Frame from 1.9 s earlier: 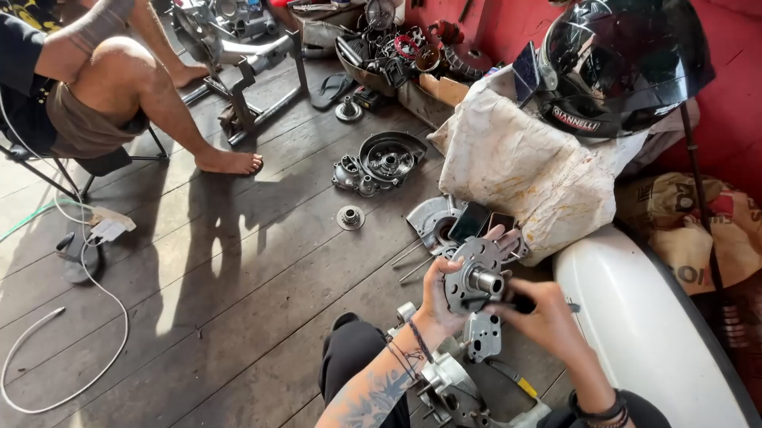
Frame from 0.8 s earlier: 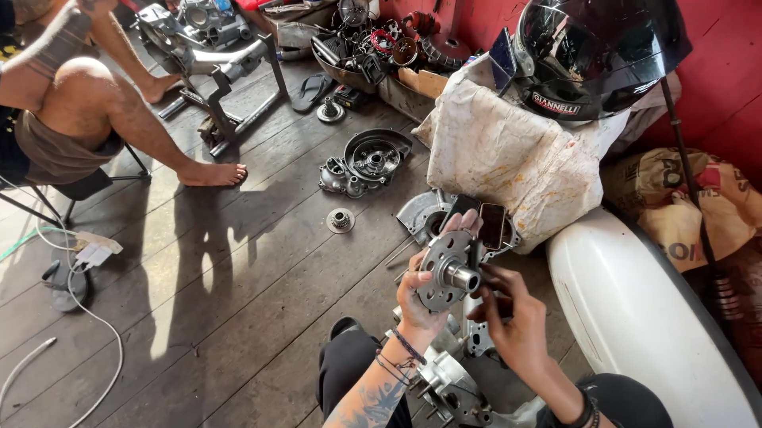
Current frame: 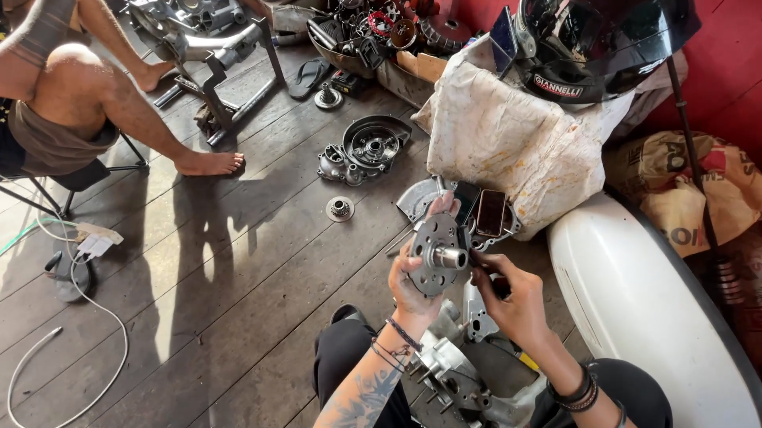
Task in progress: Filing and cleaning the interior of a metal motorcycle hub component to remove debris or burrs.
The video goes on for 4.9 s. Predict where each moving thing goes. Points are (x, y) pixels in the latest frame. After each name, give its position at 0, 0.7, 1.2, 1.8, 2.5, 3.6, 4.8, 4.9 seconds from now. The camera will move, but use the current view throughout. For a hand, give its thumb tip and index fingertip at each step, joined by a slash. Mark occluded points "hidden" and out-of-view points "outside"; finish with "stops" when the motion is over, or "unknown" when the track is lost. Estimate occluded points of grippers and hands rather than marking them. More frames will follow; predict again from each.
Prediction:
perforated metal hub disc with shaft: (436, 256) (439, 262) (443, 258) (455, 257) (469, 267) (471, 271) (467, 262) (467, 260)
long dark flat file: (493, 279) (492, 272) (494, 271) (516, 260) (559, 217) (525, 226) (551, 235) (544, 233)
left hand: (418, 261)/(436, 195) (413, 269)/(456, 207) (423, 253)/(439, 246) (436, 248)/(474, 204) (444, 239)/(492, 218) (464, 249)/(489, 251) (460, 259)/(495, 211) (459, 266)/(498, 224)
right hand: (477, 267)/(470, 259) (471, 264)/(465, 266) (479, 263)/(471, 257) (493, 259)/(492, 253) (509, 235)/(511, 234) (485, 246)/(501, 227) (503, 241)/(526, 232) (501, 239)/(522, 228)

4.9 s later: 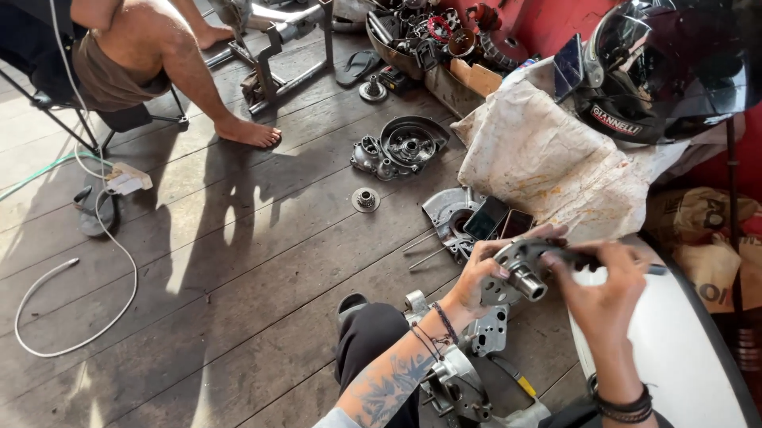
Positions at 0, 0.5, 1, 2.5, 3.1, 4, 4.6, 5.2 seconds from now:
perforated metal hub disc with shaft: (517, 271) (511, 272) (513, 268) (511, 279) (517, 260) (531, 279) (514, 280) (502, 275)
long dark flat file: (593, 262) (568, 267) (559, 264) (542, 299) (572, 280) (621, 263) (605, 267) (587, 255)
left hand: (510, 276)/(554, 243) (497, 279)/(539, 240) (494, 279)/(540, 224) (498, 244)/(534, 229) (510, 262)/(541, 213) (492, 282)/(555, 269) (495, 268)/(521, 265) (495, 262)/(514, 255)
right hand: (548, 259)/(570, 253) (515, 269)/(555, 260) (514, 263)/(552, 258) (506, 296)/(519, 265) (545, 295)/(561, 257) (580, 264)/(594, 260) (554, 270)/(567, 272) (543, 264)/(555, 259)

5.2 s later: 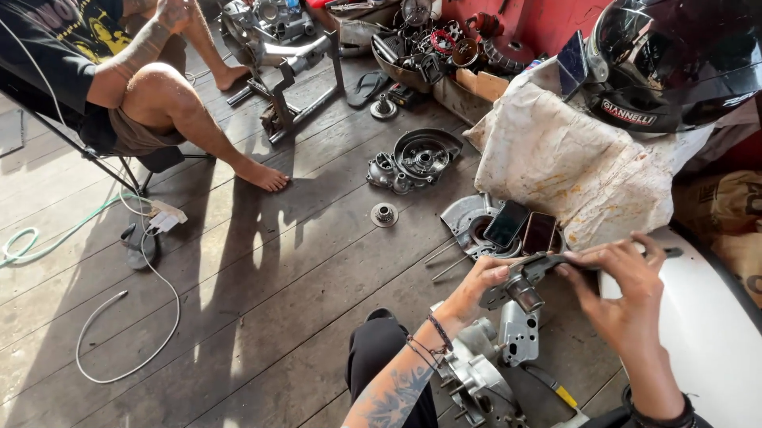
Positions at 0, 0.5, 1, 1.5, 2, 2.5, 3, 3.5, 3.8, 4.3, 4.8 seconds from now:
perforated metal hub disc with shaft: (519, 283) (522, 285) (516, 277) (523, 284) (514, 276) (521, 279) (511, 275) (510, 273) (508, 273) (504, 267) (501, 265)
long dark flat file: (601, 257) (594, 263) (578, 271) (597, 266) (568, 275) (581, 271) (566, 280) (559, 272) (558, 272) (551, 276) (548, 273)
left hand: (509, 270)/(530, 262) (509, 271)/(537, 275) (503, 260)/(548, 250) (509, 268)/(528, 288) (499, 260)/(543, 247) (507, 268)/(541, 264) (506, 278)/(541, 274) (502, 280)/(543, 269) (496, 269)/(539, 256) (481, 264)/(522, 242) (487, 257)/(511, 241)
right hand: (557, 269)/(569, 264) (555, 271)/(567, 261) (547, 278)/(557, 266) (568, 262)/(578, 258) (544, 277)/(552, 270) (557, 273)/(567, 260) (542, 274)/(554, 272) (533, 279)/(547, 277) (533, 280)/(546, 279) (535, 280)/(540, 278) (537, 268)/(544, 271)

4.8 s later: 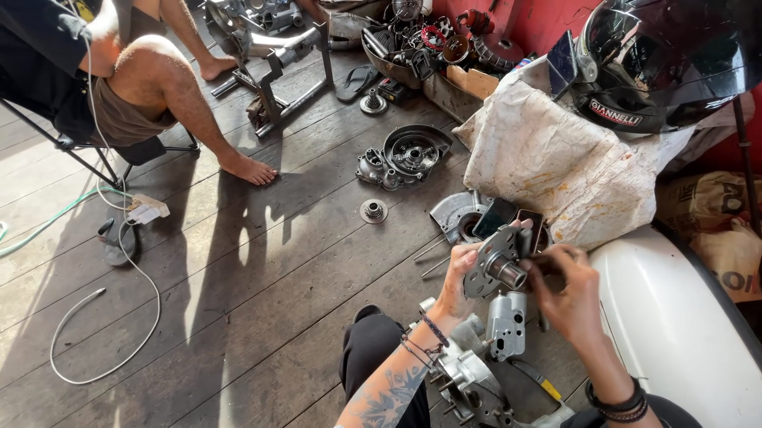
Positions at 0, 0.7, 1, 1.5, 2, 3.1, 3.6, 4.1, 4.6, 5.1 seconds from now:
perforated metal hub disc with shaft: (494, 263) (491, 260) (486, 254) (482, 252) (487, 254) (483, 255) (473, 248) stops
long dark flat file: (538, 271) (536, 271) (531, 277) (524, 293) (538, 295) (525, 304) (504, 319) (513, 296) (502, 296) (494, 307)
left hand: (481, 255)/(504, 239) (466, 252)/(490, 244) (457, 244)/(483, 235) (453, 238)/(498, 210) (480, 256)/(503, 210) (471, 260)/(500, 210) (459, 252)/(489, 205) (453, 245)/(493, 203) (444, 238)/(489, 204) (445, 239)/(483, 204)
right hand: (528, 266)/(534, 269) (521, 279)/(525, 280) (517, 274)/(522, 272) (506, 281)/(509, 271) (519, 267)/(525, 263) (514, 272)/(521, 272) (492, 286)/(501, 294) (490, 293)/(501, 288) (482, 290)/(486, 291) (468, 303)/(474, 304)

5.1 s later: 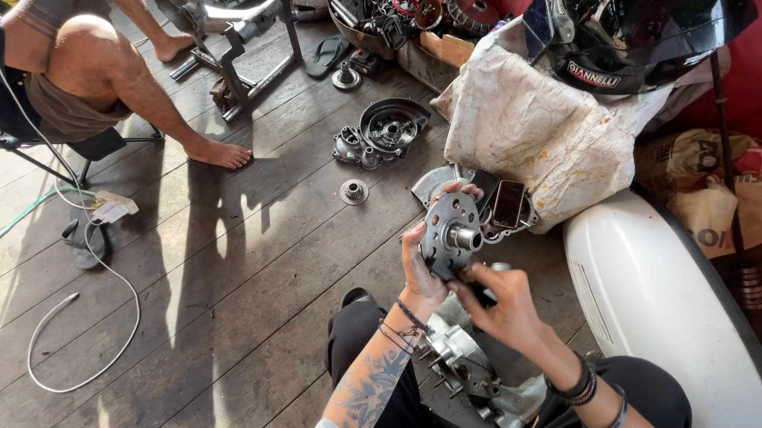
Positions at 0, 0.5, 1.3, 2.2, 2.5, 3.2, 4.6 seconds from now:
perforated metal hub disc with shaft: (452, 234) (453, 237) (451, 234) (455, 235) (458, 238) (478, 251) (509, 251)
long dark flat file: (476, 289) (476, 293) (484, 286) (479, 292) (487, 292) (498, 292) (596, 265)
left hand: (422, 224)/(460, 182) (411, 219)/(465, 184) (434, 232)/(460, 188) (426, 229)/(458, 180) (431, 232)/(463, 187) (474, 258)/(487, 198) (495, 247)/(524, 212)
right hand: (450, 287)/(456, 287) (456, 286)/(459, 290) (464, 277)/(469, 282) (457, 284)/(463, 287) (462, 288)/(467, 288) (478, 287)/(481, 290) (551, 272)/(565, 270)

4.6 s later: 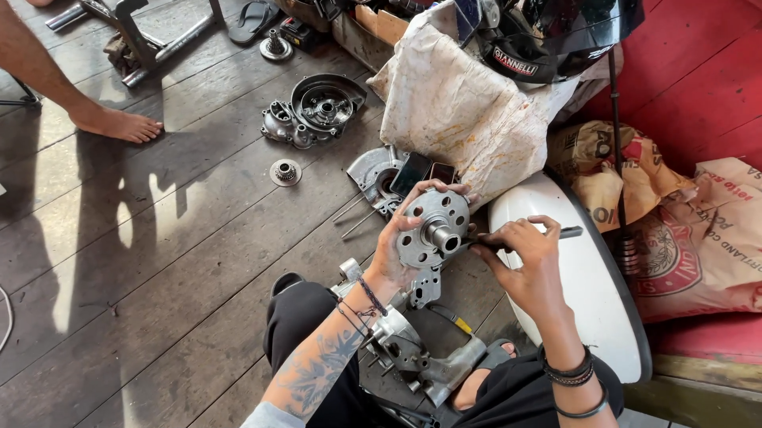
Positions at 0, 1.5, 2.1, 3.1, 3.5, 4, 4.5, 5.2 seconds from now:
perforated metal hub disc with shaft: (433, 228) (431, 226) (435, 230) (445, 248) (444, 249) (446, 247) (458, 254) (465, 275)
long dark flat file: (512, 240) (484, 222) (488, 231) (493, 230) (511, 223) (525, 213) (529, 272) (542, 279)
left hand: (420, 224)/(448, 189) (417, 234)/(444, 180) (427, 224)/(450, 185) (450, 215)/(457, 222) (451, 213)/(440, 222) (436, 199)/(466, 216) (460, 227)/(458, 211) (446, 232)/(463, 222)
right hand: (474, 248)/(485, 245) (473, 219)/(476, 221) (470, 222)/(473, 222) (463, 246)/(467, 224) (472, 233)/(480, 223) (503, 227)/(513, 215) (485, 248)/(483, 268) (498, 257)/(506, 286)

